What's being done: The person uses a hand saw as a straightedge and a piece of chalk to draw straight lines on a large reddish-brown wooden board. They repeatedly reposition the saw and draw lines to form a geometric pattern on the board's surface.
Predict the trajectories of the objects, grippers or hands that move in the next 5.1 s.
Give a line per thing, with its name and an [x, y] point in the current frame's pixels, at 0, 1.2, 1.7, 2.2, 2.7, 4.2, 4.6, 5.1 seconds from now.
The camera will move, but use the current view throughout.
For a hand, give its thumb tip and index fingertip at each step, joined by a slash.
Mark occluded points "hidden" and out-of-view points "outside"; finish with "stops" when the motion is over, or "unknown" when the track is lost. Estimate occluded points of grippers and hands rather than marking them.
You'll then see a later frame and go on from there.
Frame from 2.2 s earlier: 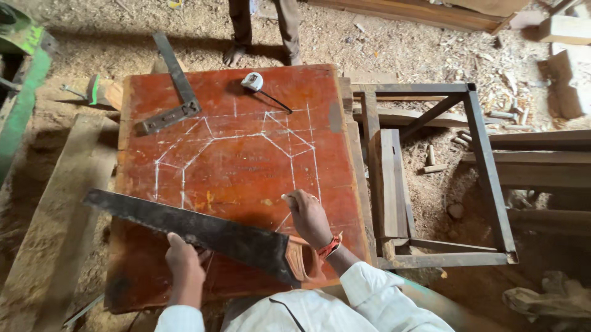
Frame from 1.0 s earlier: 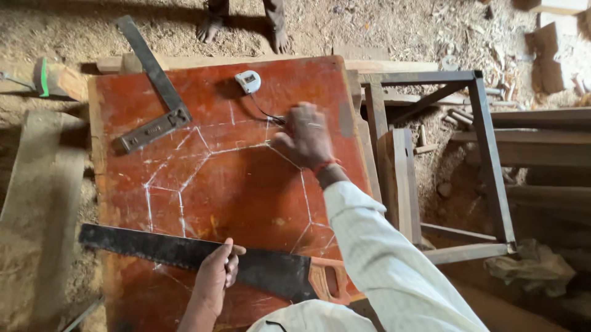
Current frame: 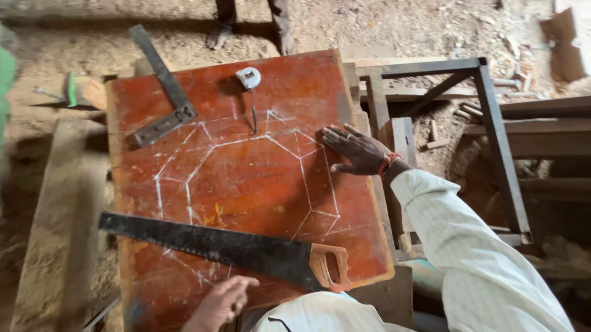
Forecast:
hand saw with orange handle: [238, 250] [238, 250] [238, 250] [231, 248] [250, 235] outside outside [5, 145]
left hand: [245, 276]/[258, 281] [202, 295]/[220, 295] [116, 285]/[136, 281] [124, 254]/[125, 235] [132, 262]/[129, 229] outside outside outside
right hand: [329, 167]/[321, 130] [270, 168]/[287, 140] [254, 193]/[254, 189] [342, 272]/[359, 269] [332, 267]/[346, 268] [210, 278]/[237, 247] [219, 275]/[241, 258] [157, 249]/[192, 238]

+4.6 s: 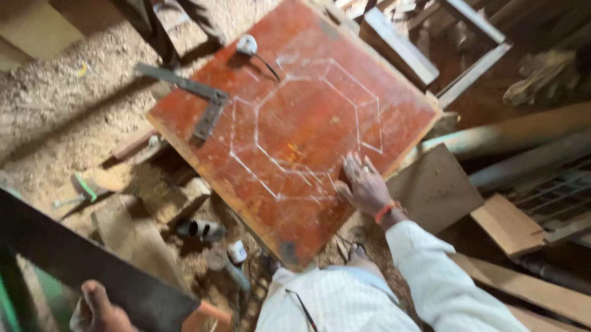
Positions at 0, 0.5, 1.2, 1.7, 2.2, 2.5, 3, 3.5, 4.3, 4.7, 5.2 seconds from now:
hand saw with orange handle: [92, 269] [91, 212] [224, 190] [218, 163] [230, 197] [246, 201] [252, 202] [256, 200] stops
piece of white chalk: hidden hidden [253, 224] [281, 193] [307, 163] [306, 149] [269, 103] [262, 97] [263, 101] [262, 114] [260, 143]
left hand: [89, 291]/[103, 282] [100, 248]/[108, 283] [201, 199]/[209, 206] [193, 175]/[221, 173] [221, 195]/[209, 213] [236, 199]/[225, 219] [240, 200]/[227, 220] [239, 200]/[228, 222] [240, 203]/[228, 228] [240, 203]/[231, 226] [240, 204]/[233, 223]
right hand: [340, 184]/[344, 163] [279, 200]/[298, 174] [251, 222]/[247, 216] [231, 173]/[217, 174] [316, 165]/[314, 157] [315, 150]/[313, 143] [272, 107]/[274, 101] [263, 98]/[265, 96] [266, 103]/[267, 104] [264, 115]/[264, 117] [262, 145]/[263, 148]

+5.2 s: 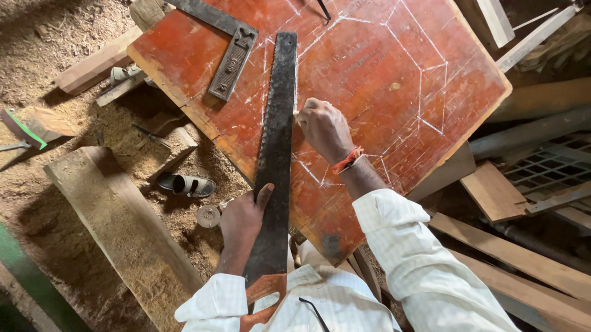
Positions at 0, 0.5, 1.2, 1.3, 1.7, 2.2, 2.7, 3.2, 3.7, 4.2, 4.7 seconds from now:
hand saw with orange handle: [273, 178] [231, 174] [238, 190] [246, 187] [233, 183] [160, 186] [148, 203] [169, 194] [161, 202] [159, 190] [143, 188]
piece of white chalk: [296, 113] [297, 109] [329, 114] [334, 114] [326, 129] hidden hidden hidden [326, 91] hidden hidden
metal try square: [220, 21] [220, 21] [220, 21] [220, 21] [220, 21] outside [238, 20] [305, 41] [383, 65] [395, 69] [395, 69]
left hand: [271, 187]/[255, 206] [227, 207]/[207, 233] [231, 205]/[216, 222] [239, 193]/[225, 210] [229, 193]/[210, 218] [172, 224]/[167, 245] [171, 212]/[167, 234] [169, 226]/[168, 247] [164, 227]/[169, 253] [160, 223]/[162, 248] [145, 225]/[147, 251]
right hand: [300, 117]/[300, 120] [304, 105]/[302, 93] [321, 109]/[312, 108] [338, 117]/[331, 115] [328, 134]/[324, 131] [216, 71]/[222, 65] [213, 84]/[221, 82] [246, 90]/[250, 85] [329, 88]/[336, 87] [229, 69]/[220, 44] [230, 106]/[225, 78]

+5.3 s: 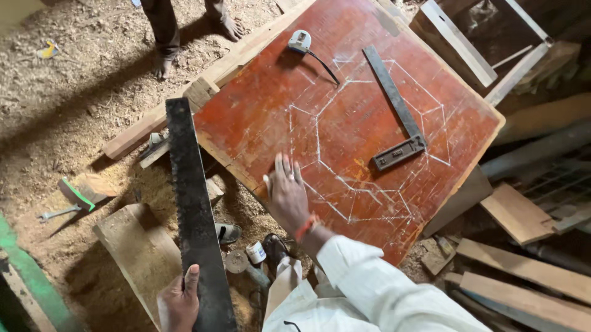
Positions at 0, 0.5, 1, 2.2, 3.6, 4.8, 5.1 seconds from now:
hand saw with orange handle: [199, 235] [201, 234] [213, 211] [261, 169] [327, 118] stops
metal try square: [406, 120] [406, 120] [406, 120] [385, 130] [464, 35] [489, 31] [489, 31]
left hand: [195, 270]/[189, 291] [195, 266]/[185, 291] [204, 236]/[199, 250] [260, 211]/[231, 203] [403, 243]/[392, 239] [401, 96]/[370, 87] [373, 85]/[344, 76]
right hand: [267, 174]/[277, 157] [268, 184]/[277, 171] [293, 229]/[293, 227] [383, 172]/[373, 155] [473, 67]/[459, 61] [493, 70]/[483, 59] [502, 67]/[493, 57]

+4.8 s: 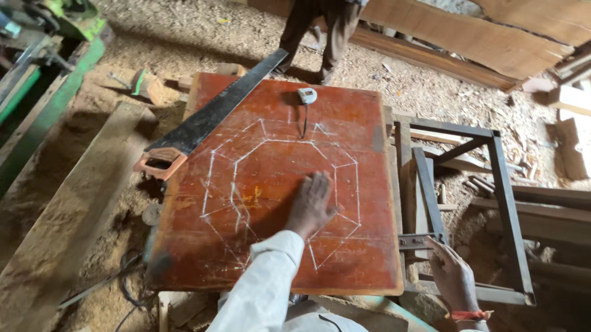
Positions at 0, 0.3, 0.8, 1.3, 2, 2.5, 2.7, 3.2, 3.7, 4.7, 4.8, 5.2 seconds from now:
metal try square: [434, 214] [434, 214] [434, 214] [434, 214] [438, 217] [455, 221] [441, 240] [349, 261] [345, 254] stops
left hand: [337, 203]/[322, 174] [318, 171]/[303, 145] [314, 278]/[318, 240] [251, 198]/[245, 172] [233, 317]/[238, 302] [257, 305]/[266, 296] [284, 307]/[285, 291] [295, 274]/[295, 259] [296, 272]/[295, 255] stops
right hand: [432, 259]/[429, 240] [438, 261]/[436, 245] [435, 267]/[433, 252] [446, 257]/[447, 247] [410, 236]/[407, 231] [457, 238]/[456, 244] [459, 267]/[456, 265] [375, 266]/[384, 259] [367, 257]/[383, 245] [371, 269]/[386, 250] stops

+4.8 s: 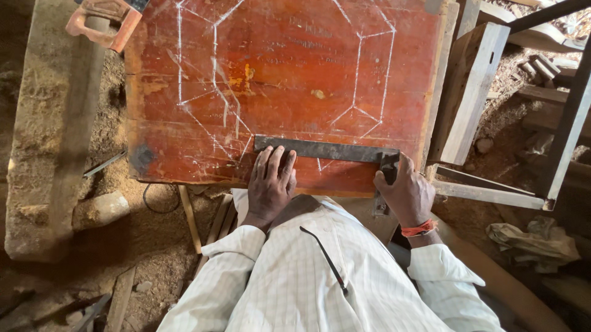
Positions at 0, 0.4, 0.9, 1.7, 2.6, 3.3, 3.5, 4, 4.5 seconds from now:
piece of white chalk: hidden hidden [340, 127] [278, 131] [378, 99] hidden hidden hidden [350, 194]
metal try square: [351, 152] [351, 152] [336, 152] [321, 152] [355, 157] [365, 168] [344, 175] [302, 174] [275, 142]
left hand: [292, 171]/[293, 151] [294, 170]/[294, 150] [290, 168]/[289, 149] [293, 169]/[293, 149] [295, 169]/[296, 150] [295, 170]/[292, 151] [299, 174]/[292, 152] [272, 201]/[296, 181] [218, 160]/[244, 155]
right hand: [379, 173]/[402, 155] [379, 174]/[402, 157] [349, 132]/[345, 120] [289, 138]/[284, 136] [381, 115]/[374, 96] [373, 177]/[388, 170] [360, 197]/[370, 194] [306, 197]/[303, 195] [347, 200]/[347, 191]

